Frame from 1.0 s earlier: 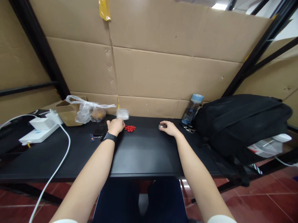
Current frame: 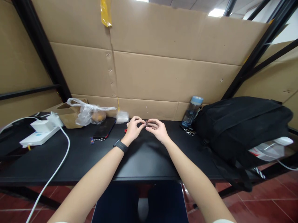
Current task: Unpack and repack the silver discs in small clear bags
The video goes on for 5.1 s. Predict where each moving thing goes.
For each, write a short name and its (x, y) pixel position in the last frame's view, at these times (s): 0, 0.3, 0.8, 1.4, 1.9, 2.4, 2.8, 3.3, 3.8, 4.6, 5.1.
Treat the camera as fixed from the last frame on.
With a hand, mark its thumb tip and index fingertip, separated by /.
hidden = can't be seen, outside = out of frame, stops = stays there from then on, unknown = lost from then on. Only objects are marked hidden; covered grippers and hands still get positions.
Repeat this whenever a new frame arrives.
silver disc: (147, 124) (148, 124) (147, 125) (148, 134) (149, 142) stops
silver disc: hidden hidden hidden hidden hidden (162, 129) (162, 129) (160, 128) (151, 125) (148, 126) (147, 127)
small red peg: (145, 124) (147, 124) (147, 125) (149, 133) (151, 139) stops
small red peg: hidden hidden hidden hidden hidden hidden hidden (139, 127) (143, 126) (146, 126) (146, 127)
left hand: (145, 124)/(145, 124) (146, 126)/(146, 125) (145, 126)/(146, 126) (148, 131)/(149, 128) (132, 125)/(137, 124) (131, 131)/(132, 130) (132, 127)/(132, 128) (140, 127)/(139, 127) (144, 127)/(144, 125) (146, 126)/(147, 126) (146, 127)/(147, 127)
right hand: (147, 129)/(149, 122) (147, 129)/(149, 123) (148, 128)/(148, 126) (149, 132)/(149, 133) (151, 139)/(151, 139) (160, 132)/(159, 126) (162, 132)/(159, 127) (159, 131)/(159, 126) (150, 130)/(151, 123) (147, 131)/(150, 128) (149, 128)/(149, 129)

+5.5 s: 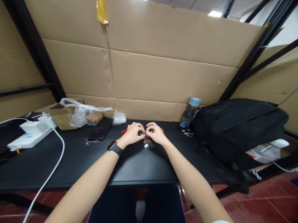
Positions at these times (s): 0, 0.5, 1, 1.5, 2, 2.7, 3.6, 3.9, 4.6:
silver disc: (147, 144) (147, 145) (149, 146) (149, 146) (149, 146) (150, 144) (150, 124) (147, 125) (148, 126)
silver disc: (145, 134) (142, 142) (142, 147) (141, 146) (141, 146) (142, 148) (143, 125) (145, 125) (147, 126)
small clear bag: hidden hidden hidden (120, 116) (125, 117) (145, 125) (145, 125) hidden hidden
small red peg: (148, 142) (148, 141) (150, 144) (150, 144) (150, 144) hidden (152, 124) (149, 125) (152, 126)
small red peg: (145, 133) (141, 139) (142, 145) (142, 146) (142, 146) (143, 145) (141, 126) (142, 125) (145, 126)
left hand: (146, 135)/(145, 135) (141, 139)/(142, 140) (141, 146)/(143, 146) (119, 126)/(119, 123) (128, 120)/(129, 121) (144, 146)/(143, 147) (141, 126)/(140, 126) (143, 125)/(141, 125) (145, 127)/(145, 126)
right hand: (146, 133)/(146, 134) (148, 143)/(148, 144) (152, 146)/(151, 146) (151, 147)/(151, 145) (151, 147)/(150, 145) (154, 144)/(153, 145) (152, 124)/(153, 124) (148, 125)/(150, 126) (147, 131)/(148, 123)

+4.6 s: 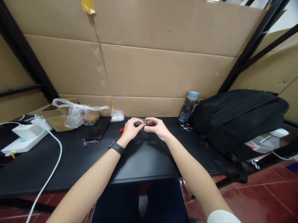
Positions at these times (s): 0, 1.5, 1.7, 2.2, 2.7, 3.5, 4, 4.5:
silver disc: (146, 123) (151, 132) (151, 134) (148, 135) (147, 135) (146, 132) (146, 128) (146, 132)
silver disc: (145, 123) (150, 132) (150, 134) (147, 135) (147, 136) (147, 132) (146, 129) (146, 133)
small red peg: (149, 123) (153, 131) (153, 133) hidden hidden hidden hidden hidden
left hand: (143, 124)/(143, 123) (144, 143)/(150, 141) (144, 144)/(150, 141) (143, 144)/(151, 141) (143, 144)/(149, 142) (142, 134)/(144, 130) (140, 131)/(140, 126) (140, 136)/(143, 133)
right hand: (145, 128)/(146, 119) (150, 139)/(152, 133) (150, 140)/(153, 136) (151, 137)/(150, 135) (148, 131)/(150, 127) (152, 132)/(149, 129) (152, 131)/(151, 126) (152, 137)/(149, 132)

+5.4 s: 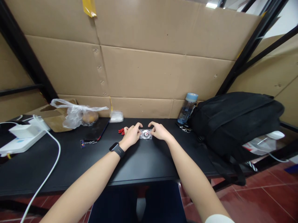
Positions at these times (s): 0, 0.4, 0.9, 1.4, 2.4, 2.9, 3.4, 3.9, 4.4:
silver disc: (146, 134) (146, 131) (146, 130) (145, 136) (146, 136) (145, 136) (145, 135) (144, 133) (128, 119)
silver disc: (146, 134) (146, 131) (146, 130) (145, 136) (146, 136) (145, 136) (145, 136) (144, 134) (128, 120)
small clear bag: (146, 134) (146, 131) (146, 130) (145, 136) (146, 136) (144, 136) (145, 135) (143, 133) (127, 119)
left hand: (140, 133)/(142, 128) (139, 131)/(141, 124) (140, 129)/(141, 123) (139, 135)/(142, 130) (141, 134)/(141, 129) (137, 129)/(138, 126) (136, 131)/(139, 132) (124, 124)/(126, 125) (119, 128)/(122, 126)
right hand: (152, 133)/(149, 128) (151, 130)/(151, 125) (151, 129)/(151, 123) (150, 134)/(148, 129) (149, 138)/(148, 131) (146, 142)/(145, 133) (147, 138)/(145, 132) (148, 134)/(145, 132) (133, 120)/(131, 119)

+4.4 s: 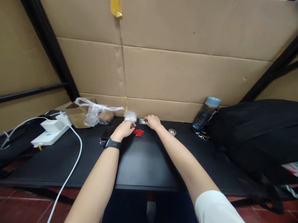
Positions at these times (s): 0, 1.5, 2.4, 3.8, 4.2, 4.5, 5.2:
silver disc: (172, 132) (172, 132) (162, 130) (161, 139) (162, 145) stops
small red peg: hidden (155, 131) (160, 130) (164, 139) (165, 143) stops
left hand: (134, 129)/(136, 128) (152, 131)/(154, 130) (158, 130)/(158, 131) (150, 129)/(153, 128) (140, 135)/(140, 133) (141, 135)/(140, 135) (151, 132)/(151, 133)
right hand: (147, 122)/(145, 121) (172, 134)/(172, 128) (162, 135)/(162, 127) (163, 136)/(163, 138) (165, 138)/(165, 139) (171, 136)/(170, 131) (172, 135)/(171, 131)

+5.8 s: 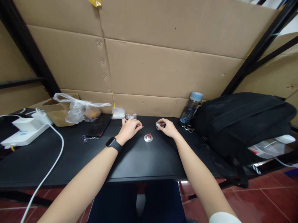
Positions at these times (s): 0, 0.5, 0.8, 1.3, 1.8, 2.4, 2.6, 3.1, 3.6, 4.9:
silver disc: (148, 138) (148, 138) (148, 138) (148, 138) (148, 138) (148, 138) (148, 138) (149, 136) (148, 124) (150, 127)
silver disc: (158, 125) (148, 123) (147, 123) (147, 123) (148, 123) (148, 130) (146, 130) (144, 129) (146, 124) (149, 127)
small red peg: (149, 135) (149, 135) (149, 135) (149, 135) (149, 135) (149, 135) (149, 135) (151, 133) (150, 124) (153, 127)
left hand: (142, 126)/(141, 127) (145, 123)/(145, 124) (145, 123)/(145, 123) (145, 123)/(146, 123) (145, 124)/(146, 124) (149, 131)/(149, 129) (146, 129)/(146, 129) (143, 127)/(143, 129) (146, 125)/(145, 125) (118, 118)/(120, 115)
right hand: (159, 127)/(158, 123) (148, 128)/(150, 121) (147, 128)/(149, 122) (148, 128)/(149, 124) (149, 125)/(149, 125) (149, 127)/(149, 128) (149, 130)/(148, 128) (151, 135)/(150, 136) (150, 124)/(150, 125) (149, 132)/(148, 123)

